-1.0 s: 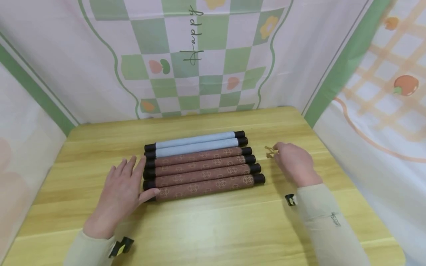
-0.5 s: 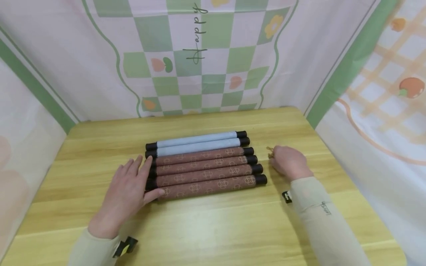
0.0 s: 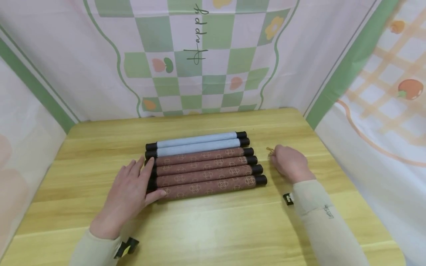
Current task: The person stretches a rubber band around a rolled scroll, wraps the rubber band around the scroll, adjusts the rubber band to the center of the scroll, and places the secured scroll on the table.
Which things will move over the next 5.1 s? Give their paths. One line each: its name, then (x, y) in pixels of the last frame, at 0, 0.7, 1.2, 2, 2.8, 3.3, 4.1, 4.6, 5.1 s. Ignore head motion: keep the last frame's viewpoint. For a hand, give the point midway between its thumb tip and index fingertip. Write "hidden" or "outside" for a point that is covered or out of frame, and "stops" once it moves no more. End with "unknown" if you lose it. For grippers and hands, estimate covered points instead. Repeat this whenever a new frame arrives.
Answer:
tan rubber band: (271, 153) (266, 154) (258, 151) (214, 165) (204, 169) (203, 167) (217, 174) (233, 169) (246, 168)
right hand: (282, 159) (279, 150) (270, 147) (225, 164) (220, 166) (224, 167) (235, 158) (238, 151) (247, 146)

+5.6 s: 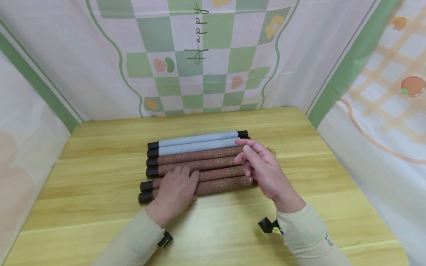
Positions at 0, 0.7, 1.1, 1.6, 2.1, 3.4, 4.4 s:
brown patterned double-roll scroll: (201, 183) (198, 185) (197, 186) (196, 188) (191, 186) (184, 187) (183, 189)
left hand: (205, 185) (210, 183) (219, 186) (218, 186) (211, 183) (204, 183) (220, 182)
right hand: (249, 144) (248, 145) (248, 145) (249, 146) (257, 146) (238, 172) (236, 177)

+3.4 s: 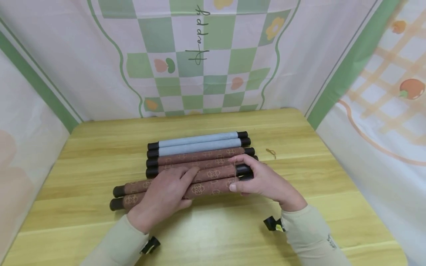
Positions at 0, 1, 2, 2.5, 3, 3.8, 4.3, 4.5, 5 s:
brown patterned double-roll scroll: (185, 188) (184, 189) (179, 188) (173, 182) (172, 182) (168, 175) (178, 181) (175, 182) (166, 184)
tan rubber band: hidden hidden (225, 170) (225, 175) (215, 182) (215, 168) (213, 176) (212, 177) (222, 184)
left hand: (204, 183) (221, 183) (219, 176) (211, 165) (209, 164) (200, 156) (211, 176) stops
right hand: (238, 173) (237, 177) (236, 173) (231, 195) (227, 212) (251, 201) (245, 171) (249, 168) (242, 167)

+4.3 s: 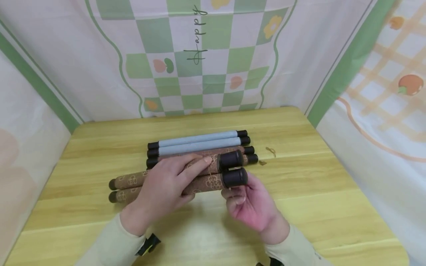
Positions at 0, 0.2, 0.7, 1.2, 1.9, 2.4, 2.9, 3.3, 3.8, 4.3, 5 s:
brown patterned double-roll scroll: (176, 180) (174, 181) (164, 182) (159, 184) (162, 188) (166, 190) (162, 190) (164, 190) (165, 190) (171, 190) (171, 191)
tan rubber band: (212, 174) (210, 176) (221, 183) (222, 183) (220, 181) (217, 177) (213, 179) (216, 178) (216, 173) stops
left hand: (210, 174) (209, 177) (210, 176) (219, 181) (217, 182) (207, 179) (212, 171) (215, 171) (205, 174) (206, 175) (207, 177)
right hand: (243, 169) (246, 167) (240, 165) (223, 181) (232, 182) (225, 195) (221, 193) (225, 183) (235, 185) (228, 181) (226, 179)

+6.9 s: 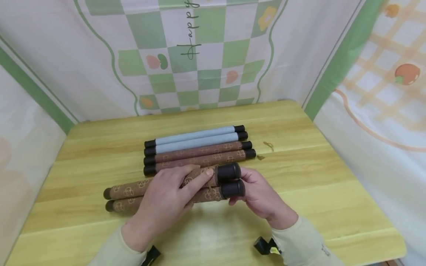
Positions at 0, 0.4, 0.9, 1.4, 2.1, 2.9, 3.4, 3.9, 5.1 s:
brown patterned double-roll scroll: (173, 191) (173, 191) (177, 196) (174, 196) (162, 196) (168, 200) (173, 199) (178, 190) (183, 191)
tan rubber band: (217, 183) (219, 189) (221, 196) (213, 188) (216, 182) hidden hidden hidden hidden
left hand: (213, 183) (213, 184) (216, 190) (209, 186) (211, 182) (215, 182) (217, 183) (188, 188) (195, 188)
right hand: (232, 180) (233, 186) (232, 186) (226, 191) (241, 171) (223, 190) (221, 191) (229, 182) (213, 184)

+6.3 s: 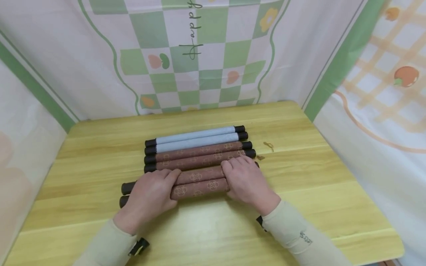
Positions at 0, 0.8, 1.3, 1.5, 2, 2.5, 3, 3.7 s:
brown patterned double-roll scroll: (192, 184) (201, 187) (196, 184) (197, 185) (202, 186) (208, 186) (205, 182) (210, 184)
left hand: (185, 183) (193, 185) (188, 182) (190, 183) (193, 183) (201, 186) (197, 180) (201, 183)
right hand: (236, 180) (210, 186) (235, 182) (231, 184) (222, 186) (207, 189) (227, 181) (217, 187)

